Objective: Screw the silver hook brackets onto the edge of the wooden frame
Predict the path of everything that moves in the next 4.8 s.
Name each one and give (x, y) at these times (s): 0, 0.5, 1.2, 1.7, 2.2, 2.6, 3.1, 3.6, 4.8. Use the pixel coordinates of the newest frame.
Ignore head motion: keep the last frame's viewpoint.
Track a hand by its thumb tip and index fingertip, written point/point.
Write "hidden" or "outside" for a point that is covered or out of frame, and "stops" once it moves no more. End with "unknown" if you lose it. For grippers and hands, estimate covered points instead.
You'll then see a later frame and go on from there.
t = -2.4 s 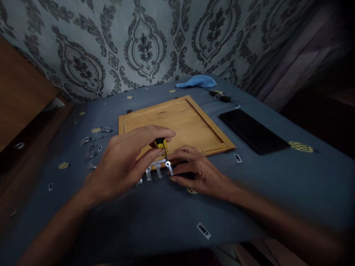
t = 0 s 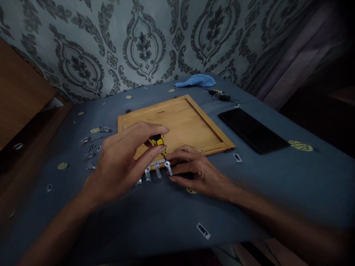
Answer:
left hand: (161, 144)/(171, 134) (167, 149)/(175, 139) (164, 146)/(171, 136) (154, 141)/(163, 127) (160, 146)/(170, 135) (164, 147)/(173, 135) (161, 150)/(179, 142) (164, 146)/(175, 136) (162, 145)/(169, 133)

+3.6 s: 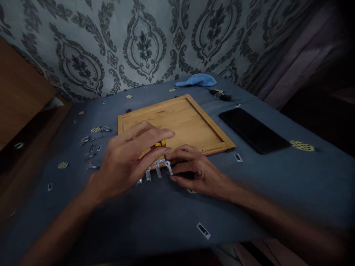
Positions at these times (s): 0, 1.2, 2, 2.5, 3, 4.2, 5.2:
left hand: (165, 145)/(175, 136) (162, 145)/(170, 133) (160, 146)/(172, 133) (164, 143)/(172, 132) (160, 144)/(172, 133) (165, 146)/(175, 132) (155, 142)/(168, 130)

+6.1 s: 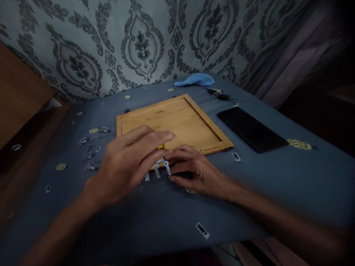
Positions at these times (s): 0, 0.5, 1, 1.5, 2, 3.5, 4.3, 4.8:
yellow-handled screwdriver: (161, 147) (160, 146) (150, 141) (157, 152) (154, 141) (157, 148) (157, 155) (156, 155)
left hand: (161, 147)/(171, 136) (157, 148)/(173, 138) (152, 140)/(161, 129) (160, 152)/(173, 151) (153, 142)/(164, 138) (158, 148)/(166, 142) (160, 157)/(170, 157) (157, 155)/(167, 155)
right hand: (168, 176)/(167, 177) (168, 176)/(167, 177) (169, 176)/(165, 176) (168, 176)/(166, 177) (168, 177)/(165, 176) (170, 177)/(166, 172) stops

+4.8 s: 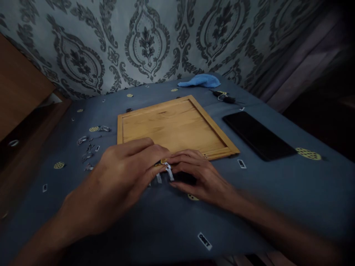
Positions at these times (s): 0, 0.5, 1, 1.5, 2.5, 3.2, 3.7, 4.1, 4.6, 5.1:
yellow-handled screwdriver: (160, 163) (158, 167) (161, 170) (157, 156) (152, 143) stops
silver hook bracket strip: (159, 176) (161, 176) (169, 173) (146, 171) (147, 172) (153, 172) (159, 172) (160, 172) (145, 174) (148, 171)
left hand: (161, 162)/(173, 163) (160, 166)/(170, 170) (154, 168)/(170, 162) (153, 153)/(165, 168) (144, 141)/(142, 142) (163, 182)/(161, 161) (164, 188)/(166, 162) (164, 185)/(166, 161) (134, 160)/(135, 146) (23, 157)/(31, 158)
right hand: (169, 182)/(169, 175) (169, 181)/(169, 176) (171, 180)/(170, 161) (172, 179)/(168, 160) (172, 178)/(168, 161) (171, 179)/(168, 162) (173, 178)/(166, 163) (173, 178)/(166, 162) (171, 179)/(165, 165) (172, 176)/(166, 166)

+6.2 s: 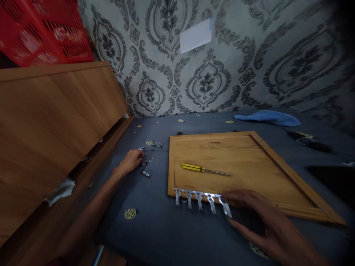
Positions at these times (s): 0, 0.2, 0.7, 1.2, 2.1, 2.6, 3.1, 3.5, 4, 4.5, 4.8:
silver hook bracket strip: (200, 199) (201, 199) (202, 200) (215, 207) (218, 208) (218, 208) (213, 205) (216, 208) (216, 209) (217, 204) (219, 205)
small metal screw: hidden hidden hidden (229, 202) (232, 204) (230, 205) (222, 197) (227, 201) (229, 202) hidden hidden
left hand: (147, 158)/(146, 153) (144, 156)/(142, 154) (200, 182)/(201, 183) (226, 199)/(230, 203) (230, 201)/(232, 207) (230, 203)/(232, 209) (219, 194)/(224, 198) (224, 198)/(227, 203) (226, 200)/(228, 205) (224, 217)/(230, 198) (226, 218)/(233, 198)

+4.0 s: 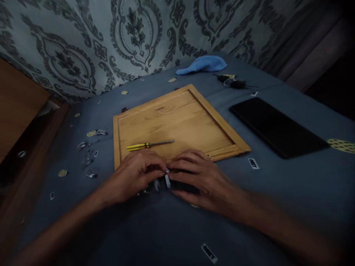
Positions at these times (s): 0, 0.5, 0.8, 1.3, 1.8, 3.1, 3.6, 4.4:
silver hook bracket strip: (156, 184) (157, 179) (159, 179) (159, 178) (165, 175) (166, 176) (165, 180) (165, 179)
left hand: (164, 171)/(166, 174) (165, 187)/(167, 167) (167, 187)/(170, 166) (170, 187)/(169, 167) (159, 175)/(167, 175) (163, 172)/(167, 174) (164, 168)/(169, 172) (166, 167)/(167, 172)

